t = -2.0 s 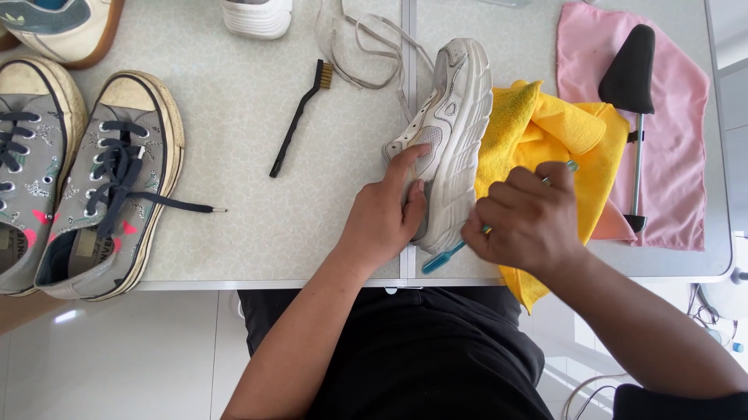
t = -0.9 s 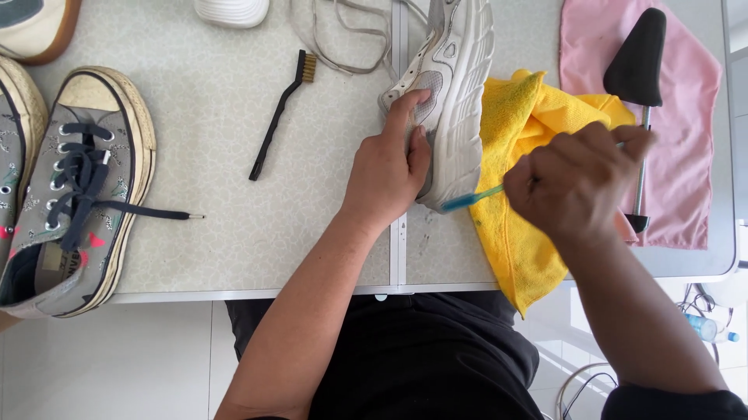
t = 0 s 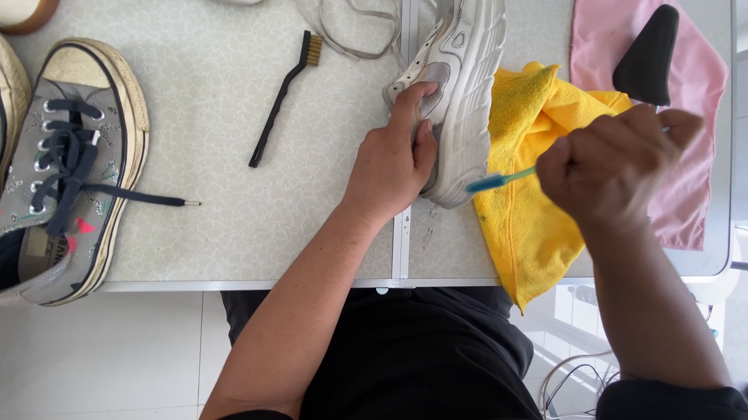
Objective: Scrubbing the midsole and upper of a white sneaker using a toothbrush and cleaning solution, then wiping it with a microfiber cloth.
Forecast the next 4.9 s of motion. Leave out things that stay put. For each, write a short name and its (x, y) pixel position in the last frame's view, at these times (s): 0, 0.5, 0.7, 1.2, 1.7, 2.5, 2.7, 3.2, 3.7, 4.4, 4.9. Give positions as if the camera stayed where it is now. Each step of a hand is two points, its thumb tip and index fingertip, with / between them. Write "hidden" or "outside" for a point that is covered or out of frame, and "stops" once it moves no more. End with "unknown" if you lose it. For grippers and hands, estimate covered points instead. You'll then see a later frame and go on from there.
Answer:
blue toothbrush: (533, 171) (528, 175) (502, 191) (496, 196) (538, 155) (525, 146) (484, 184) (510, 99) (510, 92) (502, 138) (525, 133)
right hand: (582, 140)/(583, 172) (574, 143)/(576, 177) (534, 157)/(543, 189) (534, 164)/(544, 196) (578, 124)/(585, 161) (565, 111)/(575, 146) (505, 146)/(520, 176) (543, 64)/(560, 96) (535, 50)/(553, 76) (514, 95)/(540, 124) (544, 95)/(562, 127)

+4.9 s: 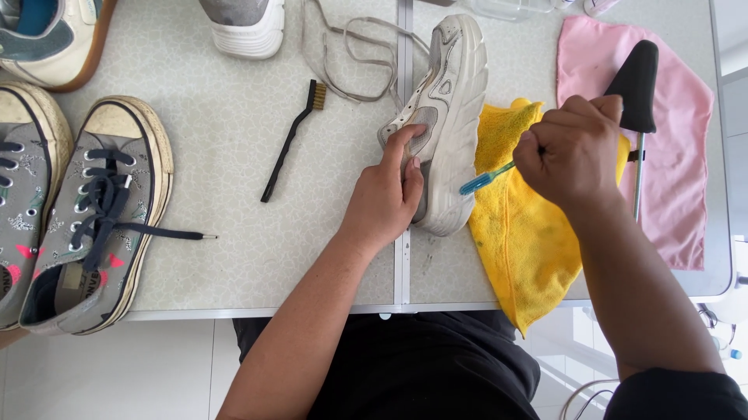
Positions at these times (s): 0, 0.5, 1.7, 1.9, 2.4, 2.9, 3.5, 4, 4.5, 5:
blue toothbrush: (514, 165) (478, 194) (484, 156) (488, 143) (488, 131) (532, 73) (518, 82) (507, 73) (520, 27) (513, 13)
right hand: (529, 131)/(549, 158) (498, 160)/(515, 189) (513, 122)/(521, 153) (513, 108)/(522, 135) (509, 100)/(519, 120) (569, 42)/(572, 74) (550, 43)/(552, 72) (541, 38)/(543, 69) outside/(554, 29) outside/(547, 26)

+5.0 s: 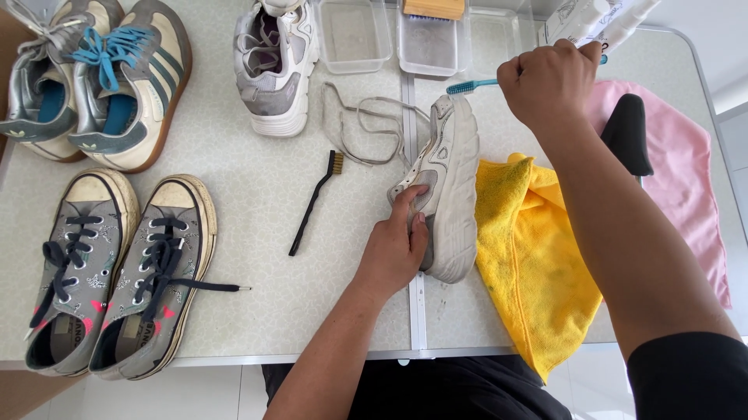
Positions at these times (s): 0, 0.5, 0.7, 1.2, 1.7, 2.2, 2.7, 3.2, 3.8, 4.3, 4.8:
blue toothbrush: (500, 81) (515, 136) (503, 183) (506, 85) (510, 163) (525, 127) (532, 103) (509, 112) (508, 100) (513, 79) (509, 98)
right hand: (521, 61)/(532, 89) (537, 121)/(548, 150) (524, 158)/(538, 189) (530, 67)/(540, 92) (534, 141)/(545, 174) (552, 105)/(553, 132) (557, 81)/(567, 110) (526, 84)/(538, 106) (521, 72)/(534, 96) (531, 59)/(546, 86) (528, 83)/(543, 114)

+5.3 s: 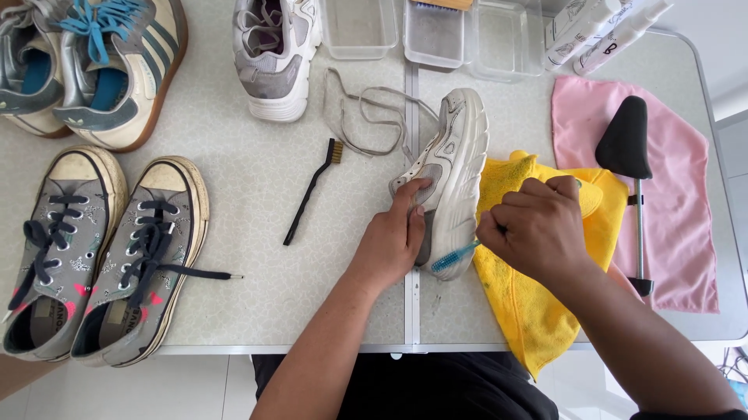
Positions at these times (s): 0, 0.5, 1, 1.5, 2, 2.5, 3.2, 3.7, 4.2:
blue toothbrush: (480, 243) (477, 204) (517, 154) (530, 128) (491, 181) (485, 206) (507, 220) (502, 241) (492, 274)
right hand: (490, 210)/(512, 237) (481, 173)/(504, 196) (543, 128)/(545, 155) (551, 105)/(562, 130) (503, 154)/(521, 178) (494, 177)/(515, 203) (523, 193)/(539, 226) (517, 214)/(533, 246) (509, 245)/(523, 278)

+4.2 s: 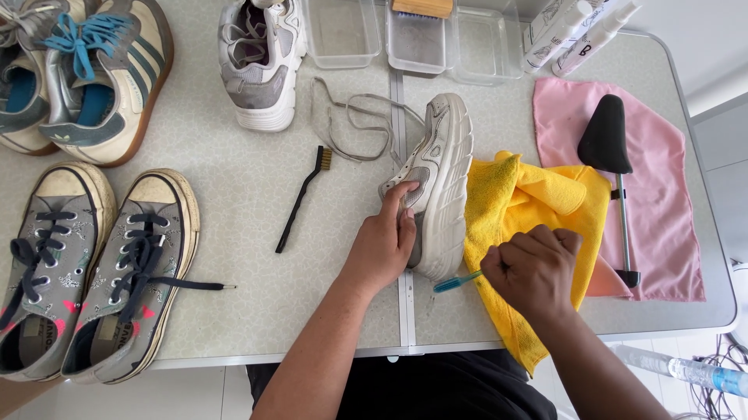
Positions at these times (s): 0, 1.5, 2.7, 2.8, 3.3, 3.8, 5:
blue toothbrush: (483, 272) (501, 247) (454, 267) (450, 259) (464, 203) (451, 217) (497, 69)
right hand: (498, 243)/(513, 275) (524, 218)/(538, 252) (464, 235)/(483, 258) (460, 223)/(480, 245) (469, 164)/(495, 184) (443, 185)/(471, 197) (510, 85)/(502, 65)

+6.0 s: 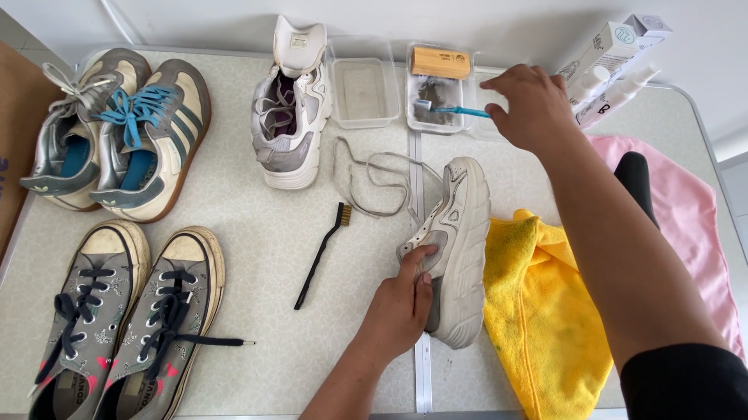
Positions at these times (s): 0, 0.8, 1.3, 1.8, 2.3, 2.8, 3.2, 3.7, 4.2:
white unlaced sneaker: (455, 251) (458, 262) (440, 263) (432, 265) (430, 267) (437, 251) (437, 257) stops
yellow microfiber cloth: (549, 313) (589, 304) (558, 283) (530, 266) (521, 265) (494, 302) (496, 352) (574, 243) (503, 270)
left hand: (425, 279)/(435, 252) (432, 298)/(424, 244) (449, 179)/(458, 152) (435, 163)/(446, 154) (441, 157)/(458, 180) (444, 157)/(458, 185) stops
right hand: (490, 106)/(484, 85) (629, 281)/(619, 276) (469, 208)/(463, 195) (464, 215)/(447, 210) (474, 291)/(453, 276) (436, 403)/(419, 389) outside (626, 248)/(615, 241) (467, 311)/(446, 277)

